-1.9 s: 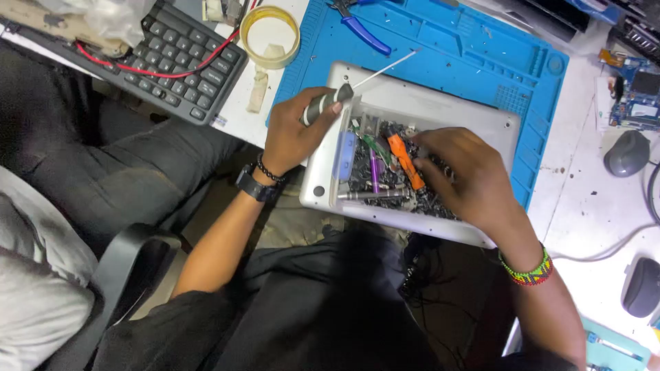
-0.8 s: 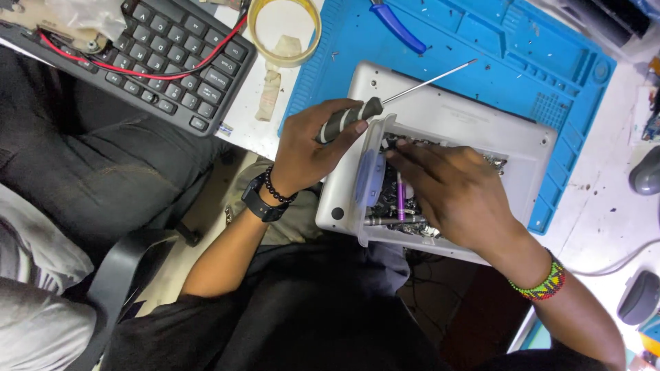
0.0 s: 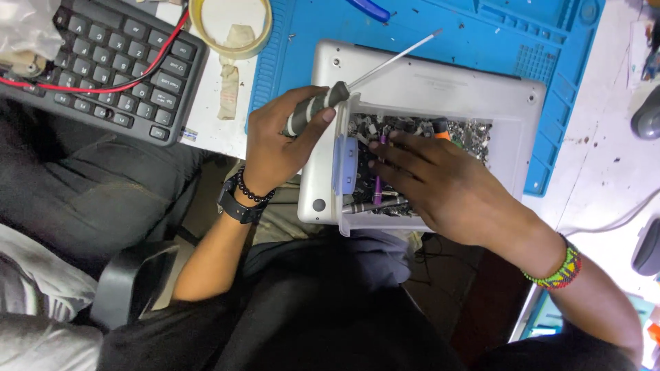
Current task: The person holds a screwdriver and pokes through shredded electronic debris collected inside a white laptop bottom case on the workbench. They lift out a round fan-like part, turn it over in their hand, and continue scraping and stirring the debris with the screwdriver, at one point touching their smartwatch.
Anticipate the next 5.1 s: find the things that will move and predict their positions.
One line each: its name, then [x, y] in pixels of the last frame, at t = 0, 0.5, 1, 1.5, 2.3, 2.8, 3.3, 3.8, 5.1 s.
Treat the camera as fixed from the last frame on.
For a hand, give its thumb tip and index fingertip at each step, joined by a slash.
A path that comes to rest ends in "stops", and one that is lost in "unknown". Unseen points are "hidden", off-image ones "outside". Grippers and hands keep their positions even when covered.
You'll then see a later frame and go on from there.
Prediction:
long screwdriver with grey striped handle: [337, 94] [340, 92] [341, 92] [340, 91] [335, 92] [336, 93] [333, 92] [335, 92] [352, 178]
small purple screwdriver: [379, 173] [428, 199] [511, 131] [471, 203] [493, 211] [476, 206] [461, 201] stops
orange screwdriver with black cap: [442, 135] [452, 154] stops
left hand: [330, 112]/[326, 94] [335, 112]/[329, 93] [334, 112]/[329, 93] [333, 112]/[328, 93] [326, 114]/[322, 91] [327, 115]/[322, 91] [324, 115]/[319, 92] [326, 116]/[322, 94] [340, 192]/[334, 163]
right hand: [408, 188]/[376, 166] [444, 186]/[422, 176] [502, 159]/[504, 140] [487, 212]/[495, 201] [494, 187]/[495, 196] [464, 238]/[442, 209] [423, 153]/[405, 140] [430, 151]/[408, 136] [499, 160]/[511, 159]

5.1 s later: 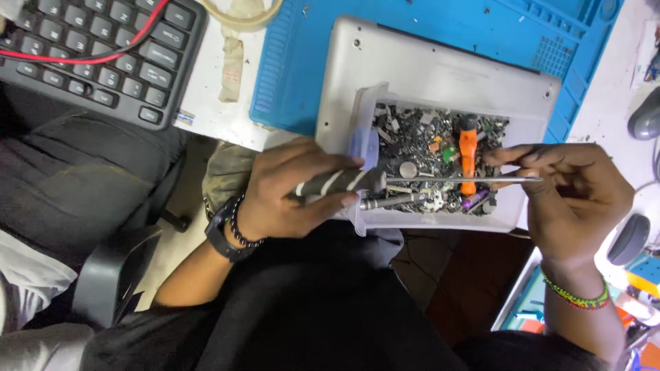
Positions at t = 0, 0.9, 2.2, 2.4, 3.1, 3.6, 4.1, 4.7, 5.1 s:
long screwdriver with grey striped handle: [373, 180] [390, 217] [394, 220] [405, 230] [443, 271] [375, 245] [286, 136] [334, 109] [424, 151]
left hand: [360, 195]/[354, 162] [385, 231]/[382, 201] [382, 229]/[384, 205] [386, 231]/[397, 222] [413, 313]/[451, 282] [349, 244]/[367, 242] [281, 162]/[268, 131] [324, 136]/[321, 110] [417, 174]/[411, 152]
right hand: [526, 166]/[536, 165] [528, 209]/[531, 207] [546, 196]/[538, 205] [555, 196]/[540, 206] [551, 237]/[538, 243] [520, 198]/[506, 206] [476, 180]/[481, 174] [421, 137]/[402, 127] [429, 166]/[431, 162]

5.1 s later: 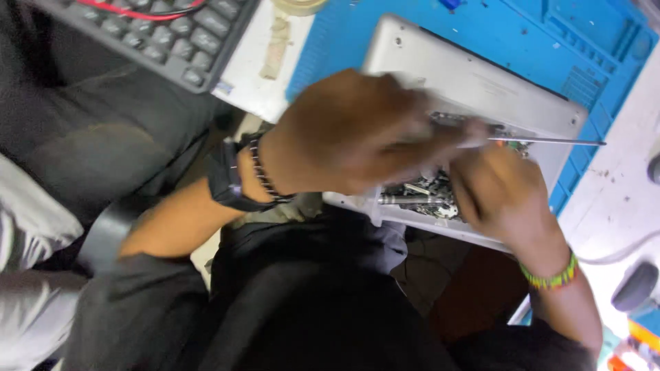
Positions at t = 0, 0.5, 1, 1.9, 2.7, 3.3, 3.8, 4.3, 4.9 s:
long screwdriver with grey striped handle: [469, 134] hidden hidden hidden [491, 171] [490, 180] [416, 111] [368, 86] [371, 91]
left hand: [461, 152]/[453, 137] [572, 207]/[565, 203] [560, 210]/[569, 202] [576, 196]/[624, 185] [475, 184]/[502, 164] [471, 182]/[509, 177] [398, 132]/[395, 99] [357, 96]/[358, 80] [359, 104]/[359, 87]
right hand: [456, 169]/[460, 166] [438, 269]/[475, 195] [398, 257]/[417, 165] [554, 297]/[523, 284] [647, 191]/outside [641, 186]/outside [546, 190]/[555, 182] [521, 162]/[529, 148] [446, 198]/[441, 176]

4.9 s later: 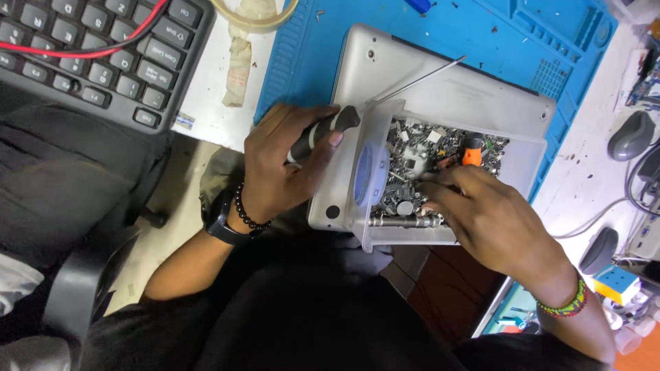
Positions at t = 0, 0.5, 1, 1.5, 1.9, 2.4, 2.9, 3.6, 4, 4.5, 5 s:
long screwdriver with grey striped handle: [348, 117] [350, 119] [352, 121] [348, 121] [344, 124] [409, 249] [437, 266] [436, 263] [444, 265] [430, 278] [471, 275]
left hand: [337, 134]/[334, 113] [340, 137]/[337, 114] [340, 135]/[337, 114] [339, 140]/[334, 116] [328, 140]/[330, 115] [396, 269]/[392, 238] [420, 285]/[420, 255] [424, 278]/[431, 256] [435, 280]/[444, 265] [420, 286]/[419, 264] [461, 284]/[463, 260]
right hand: [431, 209]/[423, 187] [473, 202]/[450, 188] [499, 210]/[477, 205] [479, 179]/[470, 190] [511, 190]/[525, 180] [562, 233]/[552, 223] [582, 248]/[578, 244] [566, 234]/[566, 240] [593, 237]/[564, 226] [542, 258]/[537, 256] [582, 291]/[633, 242]

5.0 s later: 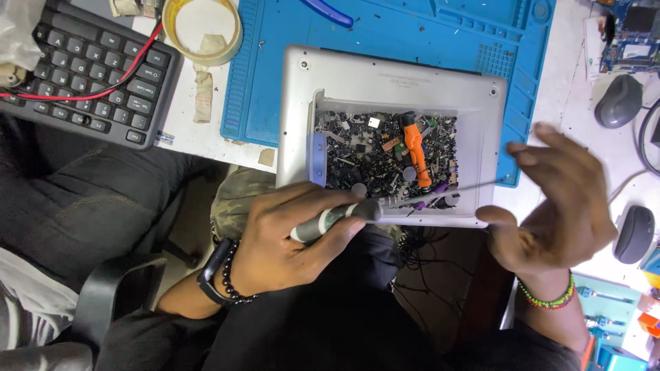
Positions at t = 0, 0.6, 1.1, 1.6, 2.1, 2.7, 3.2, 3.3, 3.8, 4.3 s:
long screwdriver with grey striped handle: [368, 210] [648, 77] [618, 30] [553, 72] [591, 120] [576, 131] [593, 141] [591, 139] [582, 136] [581, 134]
left hand: [359, 219]/[359, 197] [411, 24]/[446, 20] [401, 50]/[404, 35] [401, 49]/[401, 36] [398, 144]/[392, 137] [332, 140]/[335, 151] [353, 144]/[349, 151] [365, 146]/[341, 155] [341, 139]/[330, 154] [337, 144]/[339, 156]
right hand: [485, 216]/[526, 162] [608, 63]/[604, 80] [593, 30]/[602, 35] [520, 81]/[557, 55] [588, 120]/[578, 140] [599, 110]/[581, 114] [616, 123]/[605, 127] [613, 121]/[600, 130] [603, 113]/[592, 117] [602, 112]/[586, 121]

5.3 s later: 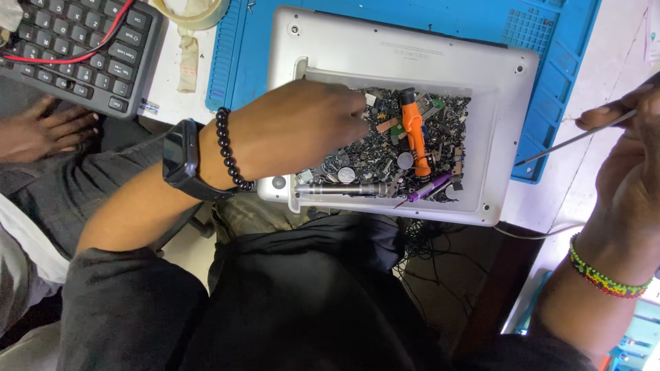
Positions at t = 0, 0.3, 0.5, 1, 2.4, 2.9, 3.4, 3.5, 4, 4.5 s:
long screwdriver with grey striped handle: [623, 117] [623, 116] [627, 124] [628, 119] [625, 116] [625, 122] [613, 115] [611, 115] [620, 121] [609, 116]
left hand: [323, 118]/[336, 136] [331, 140]/[334, 151] [329, 140]/[322, 144] [327, 113]/[322, 130] [314, 117]/[326, 128] [319, 120]/[320, 135] [350, 130]/[349, 134] [348, 133]/[348, 138] [337, 112]/[368, 100] [335, 129]/[322, 145]
right hand: [653, 90]/[629, 106] [650, 90]/[626, 110] [655, 96]/[637, 111] [658, 91]/[638, 100] [651, 92]/[632, 108] [652, 99]/[636, 111] [642, 89]/[617, 100] [640, 89]/[624, 101] [645, 96]/[632, 112] [637, 87]/[617, 101]

